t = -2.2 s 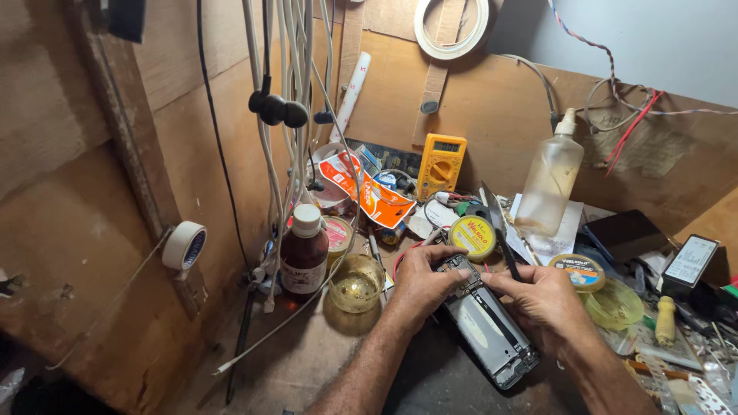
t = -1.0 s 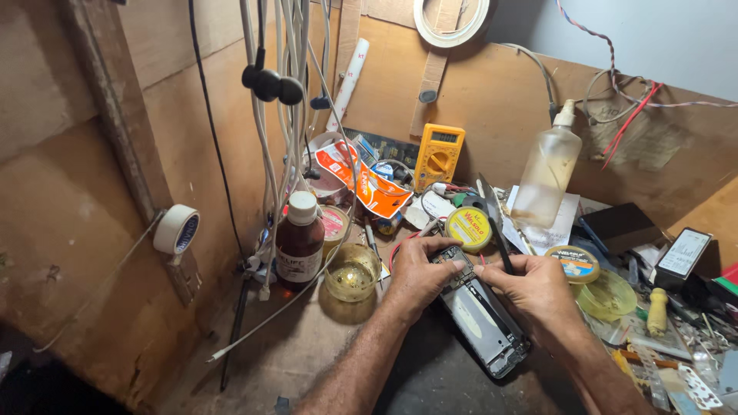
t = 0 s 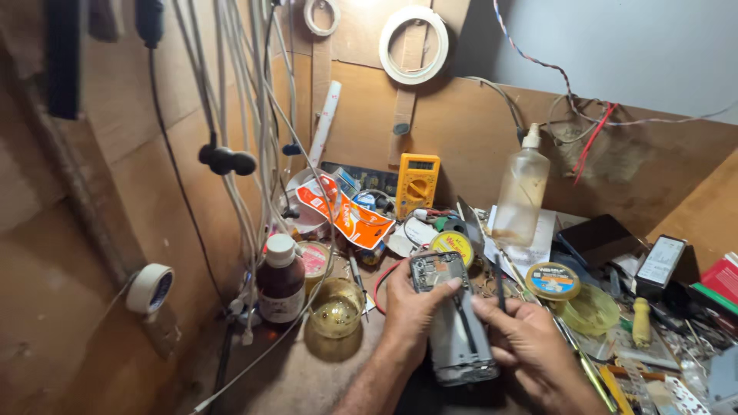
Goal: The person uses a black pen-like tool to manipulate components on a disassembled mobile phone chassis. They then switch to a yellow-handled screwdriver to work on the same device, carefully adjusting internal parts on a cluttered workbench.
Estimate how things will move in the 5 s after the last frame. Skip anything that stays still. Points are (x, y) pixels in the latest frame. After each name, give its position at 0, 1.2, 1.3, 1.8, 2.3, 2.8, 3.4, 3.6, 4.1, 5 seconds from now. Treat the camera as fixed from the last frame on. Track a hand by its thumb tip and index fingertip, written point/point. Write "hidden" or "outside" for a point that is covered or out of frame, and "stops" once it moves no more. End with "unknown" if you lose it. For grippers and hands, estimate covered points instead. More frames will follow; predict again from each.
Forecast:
black pen-like tweezers: (499, 288) (503, 275) (502, 274) (498, 273) (499, 275) (500, 275) (547, 294) (555, 302) (533, 317) (530, 319)
left hand: (457, 283)/(440, 255) (458, 298)/(439, 265) (459, 298)/(440, 266) (459, 298)/(441, 269) (463, 300)/(441, 275) (464, 300)/(443, 276) (464, 297)/(443, 268) (464, 296)/(443, 267) (460, 293)/(443, 265) (461, 295)/(440, 259)
right hand: (483, 303)/(478, 309) (481, 295)/(481, 297) (480, 297)/(481, 299) (480, 295)/(478, 297) (478, 298)/(478, 301) (480, 299)/(482, 302) (548, 284)/(523, 292) (519, 298)/(515, 290) (491, 304)/(492, 296) (489, 306)/(488, 300)

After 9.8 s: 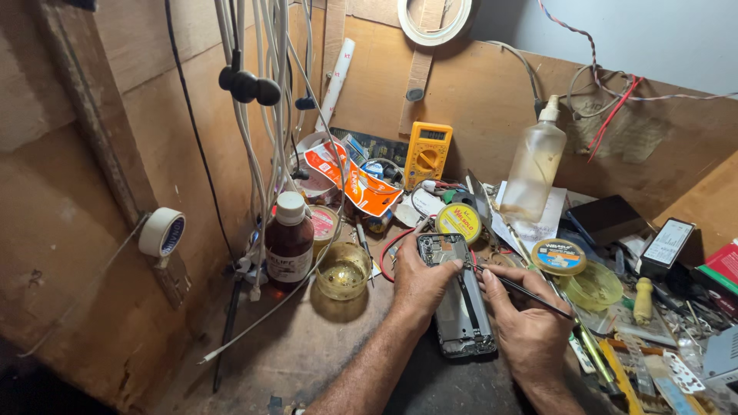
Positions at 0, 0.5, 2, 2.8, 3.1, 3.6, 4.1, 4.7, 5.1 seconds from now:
black pen-like tweezers: (527, 293) (522, 293) (523, 294) (561, 275) (516, 243) (498, 239) stops
right hand: (486, 279)/(489, 269) (484, 280)/(486, 270) (484, 278)/(487, 268) (533, 257)/(528, 257) (494, 243)/(486, 252) (473, 257)/(472, 257) stops

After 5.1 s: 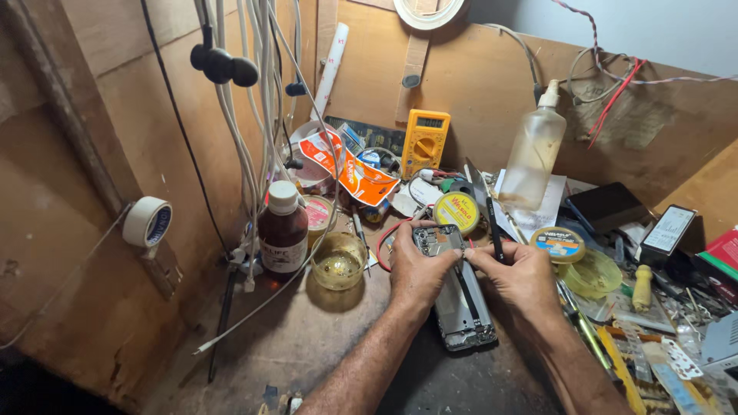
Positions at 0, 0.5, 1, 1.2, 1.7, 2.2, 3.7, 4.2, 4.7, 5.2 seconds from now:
black pen-like tweezers: (494, 231) (493, 231) (493, 235) (495, 235) (501, 234) (499, 235) (497, 232) (525, 272) (512, 311) (505, 327)
left hand: (458, 252)/(432, 227) (457, 251)/(430, 227) (457, 254)/(430, 229) (457, 253)/(430, 228) (456, 255)/(431, 229) (457, 254)/(433, 230) (459, 253)/(458, 244) (456, 253)/(455, 239) (452, 239)/(451, 231) (461, 252)/(459, 241)
right hand: (471, 253)/(469, 253) (471, 253)/(469, 252) (471, 254)/(470, 257) (472, 252)/(470, 256) (479, 252)/(476, 258) (476, 253)/(475, 259) (470, 253)/(474, 258) (523, 284)/(516, 293) (517, 319)/(525, 318) (542, 289)/(546, 282)

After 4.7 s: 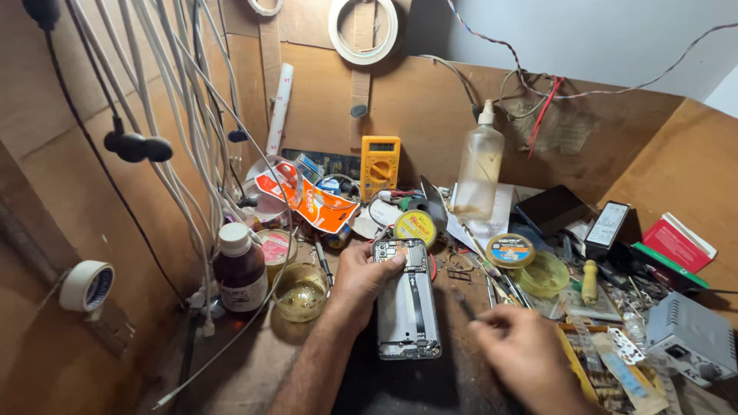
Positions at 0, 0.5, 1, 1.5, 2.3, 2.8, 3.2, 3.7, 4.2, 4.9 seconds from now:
disassembled phone chassis: (406, 300) (409, 309) (410, 316) stops
black pen-like tweezers: (472, 317) (460, 330) stops
left hand: (404, 256)/(404, 247) (414, 267)/(413, 256) (416, 274)/(414, 268) (413, 276)/(415, 265) (409, 274)/(407, 253) (410, 275)/(407, 261) stops
right hand: (475, 324)/(484, 322) (495, 292)/(499, 284) (480, 300)/(486, 295) (476, 266)/(479, 274) (446, 268)/(441, 272) (436, 275)/(432, 276) (433, 278)/(432, 279) (444, 273)/(436, 270) (434, 278)/(433, 275) (435, 274)/(433, 275)

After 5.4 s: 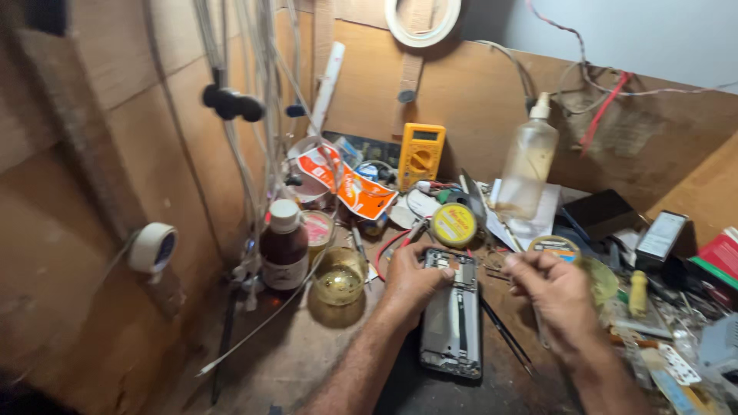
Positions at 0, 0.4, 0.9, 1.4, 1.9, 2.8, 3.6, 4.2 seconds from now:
yellow-green screwdriver: (591, 346) (591, 346) (591, 346) (593, 343) (605, 308) (547, 282) (539, 248) (579, 254)
right hand: (514, 263)/(512, 263) (558, 282)/(561, 282) (590, 285)/(596, 281) (595, 329)/(604, 322) (591, 315)/(619, 325) (533, 291)/(528, 272) (527, 256)/(510, 254) (557, 257)/(555, 245)

